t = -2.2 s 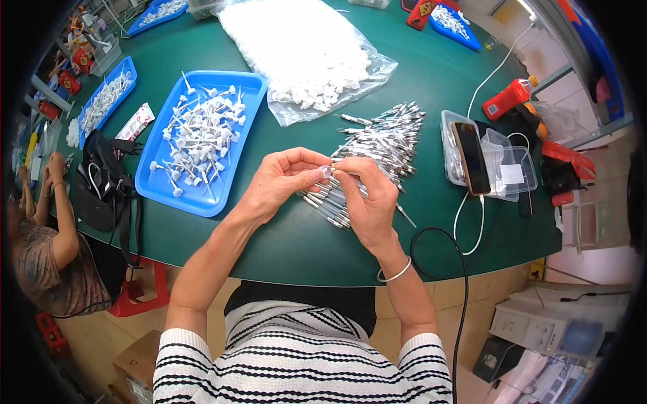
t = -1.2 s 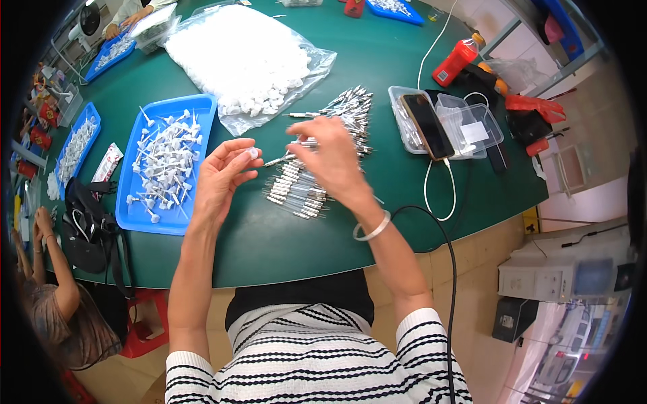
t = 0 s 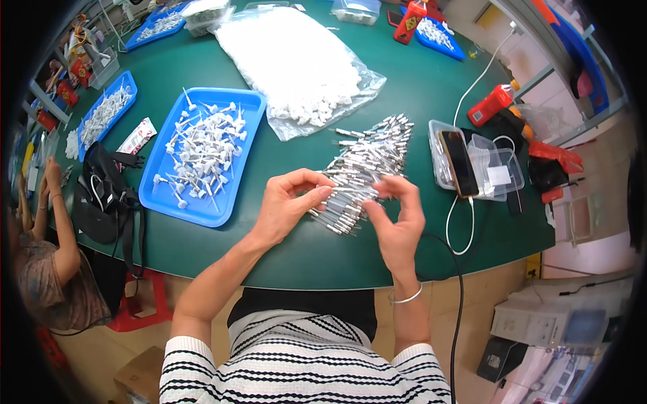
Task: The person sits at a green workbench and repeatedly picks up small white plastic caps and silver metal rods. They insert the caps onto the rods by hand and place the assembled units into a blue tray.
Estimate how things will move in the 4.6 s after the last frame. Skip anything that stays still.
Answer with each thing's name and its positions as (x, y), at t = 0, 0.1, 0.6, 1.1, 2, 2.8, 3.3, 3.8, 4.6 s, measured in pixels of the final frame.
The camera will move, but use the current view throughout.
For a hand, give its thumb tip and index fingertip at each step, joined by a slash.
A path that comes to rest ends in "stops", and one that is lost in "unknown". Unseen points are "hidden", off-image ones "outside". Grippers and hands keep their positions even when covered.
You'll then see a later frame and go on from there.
thin silver rod: (356, 190) (353, 183) (366, 186) (347, 182) (360, 179) (357, 180) (352, 187) (361, 169) (356, 172)
left hand: (328, 191)/(332, 186) (328, 188)/(331, 180) (319, 185)/(323, 174) (320, 185)/(322, 182) (329, 182)/(331, 178) (328, 182)/(330, 181) (319, 179)/(322, 184) (310, 173)/(324, 166) (314, 177)/(327, 173)
right hand: (370, 197)/(384, 183) (370, 204)/(378, 187) (354, 189)/(350, 180) (337, 187)/(335, 177) (349, 182)/(348, 172) (349, 182)/(348, 174) (341, 190)/(341, 180) (349, 172)/(346, 170) (339, 175)/(341, 173)

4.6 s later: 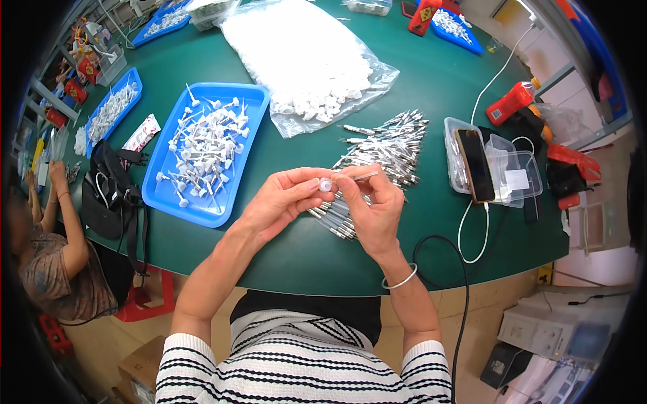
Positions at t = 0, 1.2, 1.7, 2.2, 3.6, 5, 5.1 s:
thin silver rod: (358, 177) (352, 181) (353, 181) (351, 182) stops

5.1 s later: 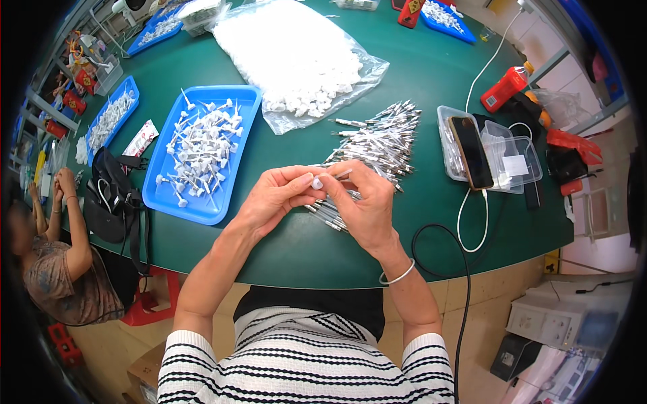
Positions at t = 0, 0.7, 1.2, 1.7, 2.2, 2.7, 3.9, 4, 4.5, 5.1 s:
thin silver rod: (339, 176) (337, 178) (339, 177) (336, 178) (337, 176) (334, 172) (337, 175) (337, 176) (336, 174) (355, 170)
right hand: (325, 177)/(332, 176) (326, 180)/(331, 177) (327, 180)/(332, 175) (327, 180)/(329, 174) (327, 180)/(331, 175) (326, 179)/(332, 175) (326, 181)/(329, 176) (326, 181)/(329, 176) (326, 178)/(337, 179) (339, 177)/(339, 171)

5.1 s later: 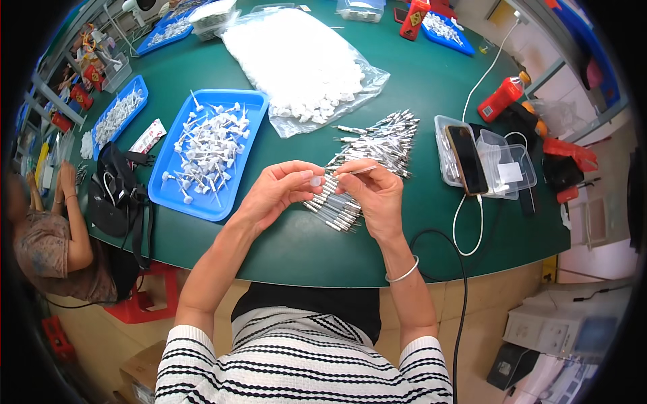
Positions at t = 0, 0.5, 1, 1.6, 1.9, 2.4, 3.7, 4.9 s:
thin silver rod: (356, 172) (344, 175) (339, 180) (341, 177) (363, 169) (353, 175) (354, 179) (348, 167)
left hand: (309, 173)/(319, 171) (316, 183)/(321, 187) (319, 193)/(320, 193) (318, 189)/(319, 191) (315, 182)/(317, 186) (325, 181)/(327, 181) (322, 181)/(327, 189) (306, 166)/(314, 160)
right hand: (341, 178)/(341, 172) (337, 181)/(334, 175) (335, 184)/(330, 183) (332, 183)/(330, 179) (351, 173)/(350, 166) (342, 177)/(342, 168) (346, 182)/(343, 176) (373, 162)/(370, 157)

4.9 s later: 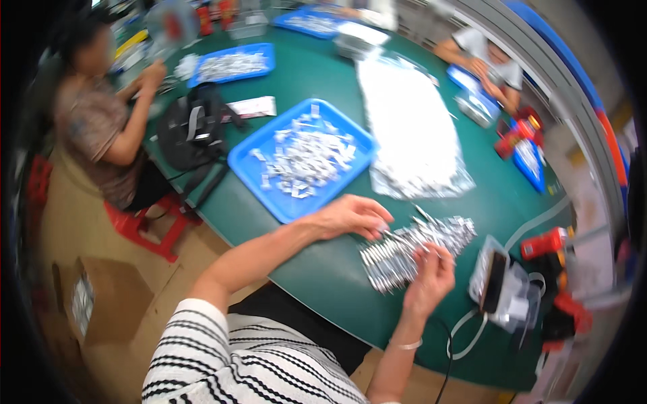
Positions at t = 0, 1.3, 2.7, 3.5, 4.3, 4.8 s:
left hand: (381, 224)/(387, 222) (395, 244)/(396, 246) (383, 234)/(393, 233) stops
right hand: (432, 250)/(431, 245) (409, 247)/(409, 243) (412, 246)/(412, 242) (411, 246)/(410, 240) (401, 248)/(405, 242) (401, 248)/(405, 243)

